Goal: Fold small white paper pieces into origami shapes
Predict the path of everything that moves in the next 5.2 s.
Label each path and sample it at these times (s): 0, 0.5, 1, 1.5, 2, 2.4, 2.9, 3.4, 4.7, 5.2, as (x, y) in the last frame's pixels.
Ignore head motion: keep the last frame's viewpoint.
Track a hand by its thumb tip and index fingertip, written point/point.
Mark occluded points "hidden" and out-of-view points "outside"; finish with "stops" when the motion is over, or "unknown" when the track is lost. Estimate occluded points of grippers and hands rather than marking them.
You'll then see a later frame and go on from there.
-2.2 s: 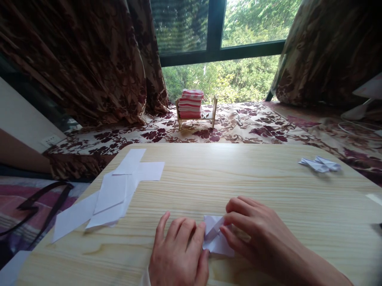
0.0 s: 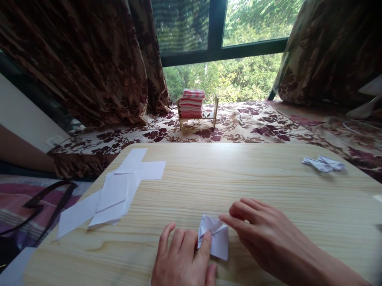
small folded white origami paper: (214, 236) (213, 239) (211, 238) (205, 236) (203, 237) (201, 237) (201, 237) (203, 239) (211, 237) (209, 238)
right hand: (234, 226)/(225, 232) (221, 230)/(223, 240) (216, 228)/(219, 237) (213, 234)/(214, 236) (204, 231)/(210, 236) (200, 232)/(208, 237) (210, 240)/(209, 245) (210, 240)/(205, 246) (219, 235)/(214, 231) (222, 234)/(211, 228)

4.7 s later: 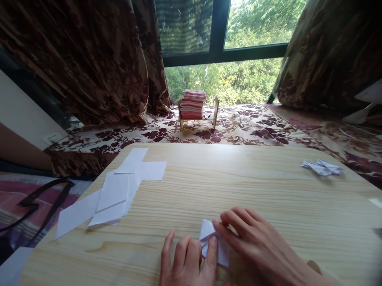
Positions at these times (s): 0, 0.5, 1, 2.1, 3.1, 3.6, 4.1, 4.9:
small folded white origami paper: (214, 238) (212, 239) (215, 244) (214, 242) (214, 251) (206, 229) (211, 245) (222, 181)
right hand: (222, 236)/(216, 232) (225, 235)/(214, 229) (220, 246)/(215, 242) (222, 242)/(218, 240) (226, 239)/(221, 254) (217, 230)/(213, 224) (226, 236)/(222, 244) (233, 182)/(233, 196)

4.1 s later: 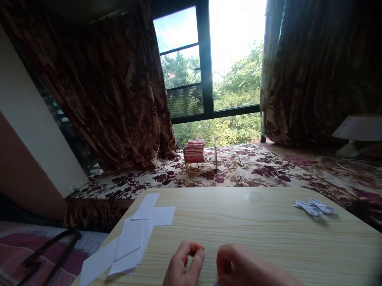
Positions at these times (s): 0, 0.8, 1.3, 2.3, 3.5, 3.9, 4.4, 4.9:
small folded white origami paper: (216, 284) (219, 222) (220, 233) (215, 228) (218, 233) (220, 234) (222, 236) (224, 237)
left hand: (200, 249)/(203, 253) (228, 226)/(229, 238) (224, 240)/(221, 248) (219, 219)/(222, 227) (218, 223)/(222, 233) (223, 226)/(225, 238) (223, 226)/(228, 238) (225, 227)/(228, 240)
right hand: (228, 275)/(225, 282) (227, 222)/(230, 235) (228, 229)/(225, 232) (226, 241)/(222, 228) (227, 233)/(220, 231) (227, 229)/(225, 234) stops

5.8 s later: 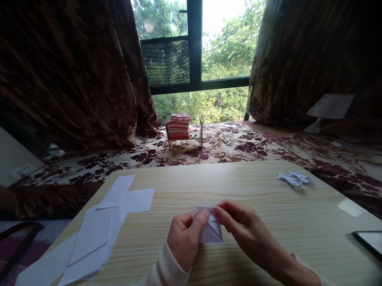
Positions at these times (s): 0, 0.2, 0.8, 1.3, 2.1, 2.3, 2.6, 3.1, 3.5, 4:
small folded white origami paper: (209, 226) (207, 217) (207, 220) (208, 221) (205, 220) (203, 219) (202, 220) (204, 219) (205, 218) (213, 228)
left hand: (213, 215)/(217, 228) (212, 212)/(217, 221) (216, 221)/(219, 223) (217, 222)/(221, 221) (212, 224)/(214, 227) (210, 220)/(211, 226) (210, 215)/(210, 225) (211, 218)/(212, 233) (209, 213)/(211, 224) (221, 222)/(222, 226)
right hand: (214, 210)/(219, 225) (215, 207)/(219, 222) (219, 216)/(211, 209) (217, 219)/(215, 217) (219, 222)/(213, 229) (219, 222)/(212, 229) (220, 224)/(211, 230) (215, 219)/(216, 229) (219, 207)/(224, 224) (214, 214)/(220, 225)

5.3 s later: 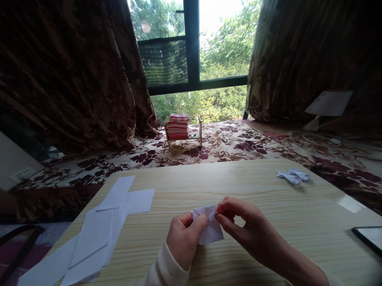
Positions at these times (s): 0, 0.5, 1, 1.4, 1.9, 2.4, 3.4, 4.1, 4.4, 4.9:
small folded white origami paper: (208, 224) (208, 228) (209, 228) (206, 227) (205, 228) (205, 223) (203, 210) (200, 216) (203, 219) (205, 220)
left hand: (211, 215)/(214, 225) (214, 223)/(220, 227) (215, 228)/(222, 232) (211, 226)/(215, 233) (210, 219)/(210, 232) (205, 219)/(204, 234) (202, 205)/(207, 217) (210, 212)/(211, 217) (210, 213)/(211, 222) (210, 216)/(211, 230)
right hand: (218, 216)/(219, 224) (218, 221)/(218, 228) (220, 223)/(217, 230) (219, 223)/(216, 234) (216, 229)/(212, 232) (217, 215)/(213, 220) (209, 212)/(213, 227) (217, 220)/(207, 216) (217, 219)/(212, 222) (217, 218)/(219, 228)

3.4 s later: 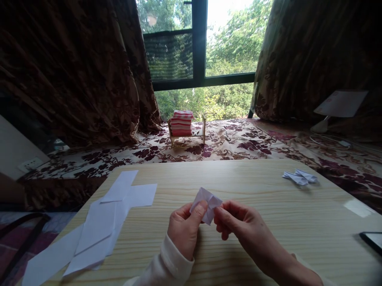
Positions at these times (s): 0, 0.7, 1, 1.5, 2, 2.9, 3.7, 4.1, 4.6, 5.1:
small folded white origami paper: (206, 206) (204, 212) (206, 215) (209, 216) (209, 217) (208, 215) (212, 203) (210, 206) (208, 205) (208, 201)
left hand: (205, 201)/(210, 213) (213, 208)/(214, 214) (214, 210)/(214, 219) (213, 212)/(214, 226) (216, 215)/(215, 228) (216, 213)/(220, 222) (203, 204)/(210, 217) (208, 202)/(211, 213) (195, 191)/(212, 207) (200, 198)/(207, 218)
right hand: (213, 209)/(216, 223) (221, 216)/(210, 213) (220, 216)/(215, 219) (220, 215)/(222, 224) (215, 213)/(216, 219) (212, 222)/(218, 240) (221, 202)/(224, 215) (218, 204)/(222, 219) (213, 207)/(214, 221) (216, 204)/(216, 217)

